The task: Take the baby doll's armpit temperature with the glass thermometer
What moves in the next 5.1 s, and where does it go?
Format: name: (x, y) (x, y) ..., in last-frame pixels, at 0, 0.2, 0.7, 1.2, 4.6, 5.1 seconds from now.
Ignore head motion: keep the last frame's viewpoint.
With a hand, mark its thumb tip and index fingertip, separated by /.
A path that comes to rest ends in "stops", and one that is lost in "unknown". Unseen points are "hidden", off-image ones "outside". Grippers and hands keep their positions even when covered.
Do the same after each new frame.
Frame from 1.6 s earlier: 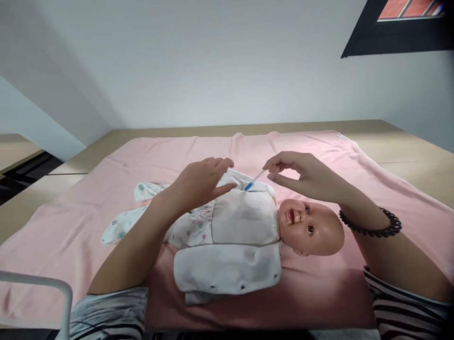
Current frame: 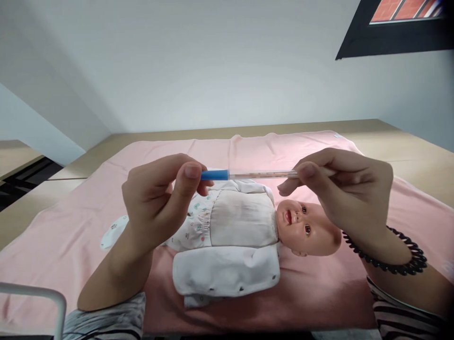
glass thermometer with blue end: (250, 175) (253, 171) (253, 168) (254, 169) (259, 173) (259, 173)
left hand: (198, 165)/(215, 185) (206, 169)/(219, 181) (217, 176)/(222, 172) (221, 178)/(225, 173) unknown
right hand: (299, 167)/(297, 179) (295, 164)/(293, 173) (289, 173)/(296, 164) (297, 162)/(302, 162) (283, 216)/(278, 220) (272, 213)/(274, 216)

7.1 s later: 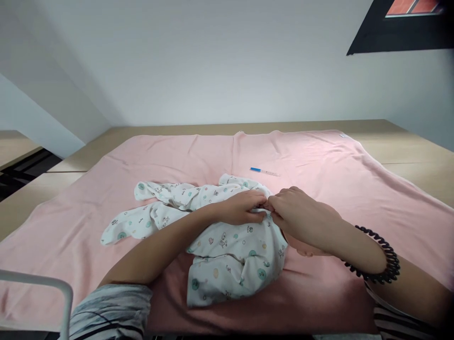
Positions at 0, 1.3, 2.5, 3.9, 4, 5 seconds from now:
left hand: (263, 218)/(261, 217) (247, 207)/(245, 214) (237, 214)/(239, 218) (237, 218)/(232, 216) (237, 218)/(231, 216) (213, 217)/(216, 217)
right hand: (280, 211)/(284, 222) (267, 227)/(263, 221) (262, 243)/(257, 230) (263, 246)/(250, 224) (261, 246)/(248, 218) (221, 252)/(221, 223)

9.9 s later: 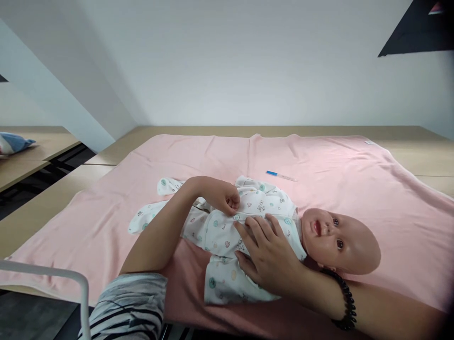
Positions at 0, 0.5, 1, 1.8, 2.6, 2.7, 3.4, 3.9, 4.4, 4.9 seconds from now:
left hand: (235, 216)/(228, 215) (233, 218)/(226, 214) (232, 223)/(226, 214) (239, 227)/(228, 213) (239, 223)/(227, 212) (240, 223)/(228, 213) (240, 180)/(231, 184) (237, 179)/(232, 184) (234, 187)/(230, 192) (235, 188)/(232, 192)
right hand: (239, 251)/(236, 224) (239, 251)/(238, 221) (239, 251)/(235, 223) (246, 251)/(245, 253) (242, 267)/(250, 274) (243, 266)/(250, 275) (238, 266)/(249, 272) (237, 267)/(246, 270) (241, 266)/(242, 264) (237, 261)/(230, 233)

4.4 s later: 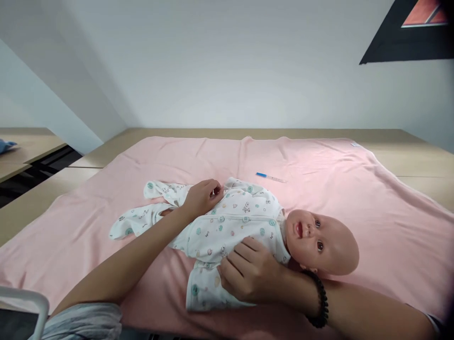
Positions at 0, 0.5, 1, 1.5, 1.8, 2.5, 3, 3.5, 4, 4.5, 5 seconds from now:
left hand: (221, 189)/(216, 194) (222, 190)/(219, 194) (222, 190)/(220, 194) (222, 190)/(219, 195) (222, 190)/(220, 194) (231, 211)/(224, 214) (230, 217)/(226, 219) (225, 222)/(222, 222) (226, 222)/(220, 221) (226, 216)/(220, 216) (228, 210)/(222, 216)
right hand: (223, 270)/(225, 268) (219, 264)/(213, 236) (220, 261)/(216, 225) stops

